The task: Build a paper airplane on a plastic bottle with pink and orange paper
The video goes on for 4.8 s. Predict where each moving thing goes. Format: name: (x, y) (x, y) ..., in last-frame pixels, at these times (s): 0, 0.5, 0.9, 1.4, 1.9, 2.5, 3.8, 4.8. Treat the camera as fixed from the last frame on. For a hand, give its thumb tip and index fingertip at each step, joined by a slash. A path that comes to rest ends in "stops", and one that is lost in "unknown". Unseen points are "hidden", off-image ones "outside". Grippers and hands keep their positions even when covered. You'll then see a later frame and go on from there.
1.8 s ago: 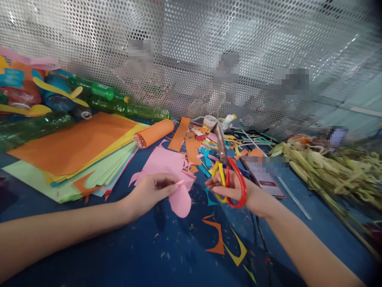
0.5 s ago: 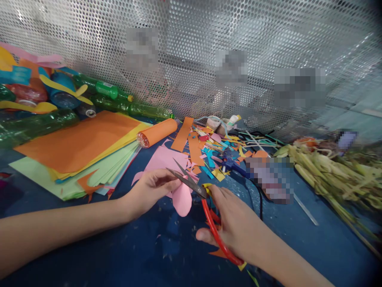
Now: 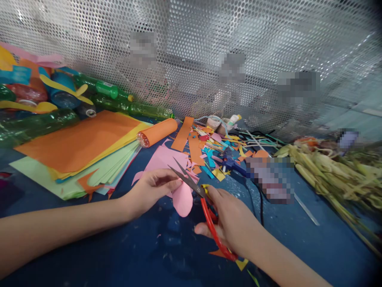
red and yellow scissors: (206, 198) (218, 175) (224, 178) stops
rounded pink paper wing: (183, 199) (179, 193) (185, 218) (185, 214) (187, 212) (183, 214) (174, 193) (176, 196)
left hand: (182, 182)/(184, 181) (181, 181)/(185, 176) (187, 207)/(195, 197) (185, 202)/(190, 203) (184, 198)/(188, 197) (185, 199)/(188, 200) (174, 180)/(178, 174) (177, 185)/(181, 176)
right hand: (190, 230)/(207, 206) (219, 180)/(224, 179) (195, 208)/(192, 203) (196, 203)/(192, 203) (197, 199)/(195, 200) (193, 202)/(191, 201) (194, 176)/(189, 174) (189, 182)/(184, 179)

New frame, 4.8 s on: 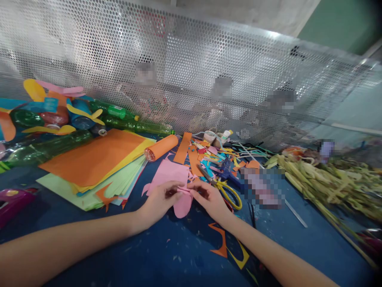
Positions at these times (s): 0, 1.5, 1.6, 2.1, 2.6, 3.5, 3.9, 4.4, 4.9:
rounded pink paper wing: (182, 203) (185, 202) (185, 202) (194, 198) (178, 207) (181, 208) stops
plastic bottle wrapped in orange paper: (162, 147) (162, 147) (162, 147) (162, 147) (162, 143) (180, 169) (181, 170) (182, 171) (188, 163)
left hand: (183, 193)/(186, 186) (184, 190)/(183, 191) (184, 189)/(183, 191) (175, 162)/(176, 158) (162, 151)/(160, 140) (170, 181)/(176, 156) (172, 181)/(178, 157) (171, 179)/(179, 155) (163, 155)/(171, 149)
right hand: (192, 191)/(188, 188) (192, 192)/(189, 191) (193, 192)/(189, 191) (199, 190)/(198, 192) (181, 235)/(178, 223) (207, 173)/(208, 163) (208, 172)/(209, 163) (214, 167)/(213, 164) (221, 163)/(216, 164)

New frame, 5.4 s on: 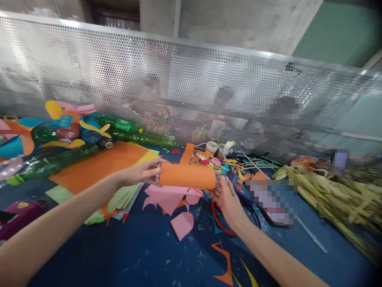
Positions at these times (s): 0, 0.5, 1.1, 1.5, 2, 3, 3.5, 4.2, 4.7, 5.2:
plastic bottle wrapped in orange paper: (188, 176) (184, 178) (187, 182) (179, 168) (178, 168) (174, 167) (175, 169) stops
blue hot glue gun: (242, 197) (242, 197) (242, 197) (242, 197) (242, 197) (215, 192) (208, 193) (201, 196) stops
left hand: (163, 169)/(170, 164) (165, 179)/(172, 160) (173, 185)/(177, 171) (168, 174)/(170, 161) unknown
right hand: (221, 177)/(216, 177) (219, 178)/(216, 178) (207, 190)/(219, 171) (212, 184)/(213, 173) (240, 190)/(238, 189) (206, 195)/(206, 189) (202, 200)/(202, 193) (196, 203)/(201, 201) (200, 200)/(203, 197) (199, 201)/(203, 199)

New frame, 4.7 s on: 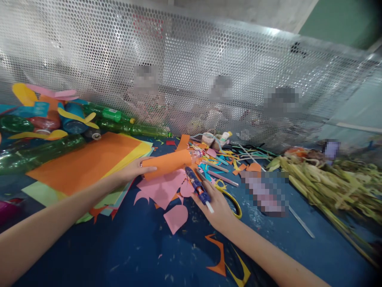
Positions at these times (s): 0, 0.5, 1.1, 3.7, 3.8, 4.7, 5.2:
rounded pink paper wing: (176, 218) (176, 218) (176, 218) (171, 222) (171, 224) (192, 184) (193, 183)
blue hot glue gun: (198, 187) (197, 188) (200, 186) (208, 173) (208, 173) hidden hidden
right hand: (194, 193)/(197, 190) (193, 195)/(197, 192) (196, 191)/(198, 188) (169, 218)/(159, 210) (168, 222)/(162, 217) (196, 174)/(202, 171) (198, 173)/(205, 172)

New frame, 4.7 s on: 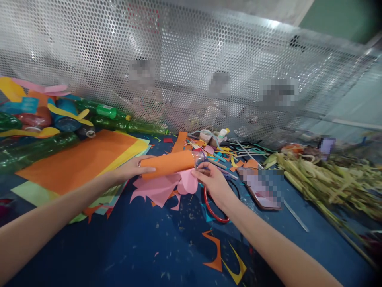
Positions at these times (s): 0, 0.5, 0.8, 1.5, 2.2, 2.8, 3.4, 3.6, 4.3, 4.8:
rounded pink paper wing: (189, 181) (190, 180) (191, 180) (192, 176) (194, 177) (196, 178) (197, 179) (197, 178) (196, 169) (204, 144)
plastic bottle wrapped in orange paper: (168, 163) (169, 164) (169, 165) (171, 165) (173, 165) (173, 165) (173, 166) (174, 166) (172, 162) (181, 159)
left hand: (155, 169)/(159, 157) (156, 170)/(160, 159) (156, 171)/(160, 159) (159, 174)/(161, 159) (162, 173)/(163, 160) (163, 172)/(164, 159) (163, 175)/(164, 161) (164, 175)/(164, 161) (163, 169)/(163, 159) (179, 197)/(174, 164)
right hand: (193, 172)/(199, 168) (194, 170)/(202, 169) (195, 169)/(203, 169) (196, 167)/(202, 169) (195, 168)/(201, 169) (195, 168)/(194, 173) (194, 172)/(193, 170) (194, 171)/(193, 169) (200, 164)/(192, 167) (183, 187)/(187, 159)

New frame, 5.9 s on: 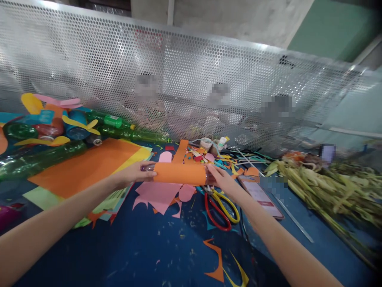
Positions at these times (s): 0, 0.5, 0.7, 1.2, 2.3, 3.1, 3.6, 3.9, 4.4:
rounded pink paper wing: (165, 158) (157, 153) (157, 154) hidden hidden hidden hidden hidden hidden
plastic bottle wrapped in orange paper: (180, 173) (172, 160) (172, 160) (173, 161) (178, 164) (179, 165) (178, 164) (177, 164) (175, 159)
blue hot glue gun: hidden (209, 177) (210, 177) (194, 186) (178, 201) (177, 201) (183, 196) (185, 198) (213, 170)
left hand: (157, 172)/(161, 163) (154, 165)/(156, 160) (155, 165)/(157, 160) (153, 162)/(156, 163) (159, 167)/(161, 171) (160, 168)/(161, 171) (159, 167)/(160, 171) (158, 167)/(161, 169) (155, 165)/(157, 166)
right hand: (208, 165)/(200, 165) (219, 185)/(212, 174) (220, 184)/(214, 174) (187, 193)/(189, 185) (176, 203)/(179, 207) (176, 203)/(180, 208) (183, 203)/(181, 207) (185, 202)/(187, 201) (223, 178)/(215, 169)

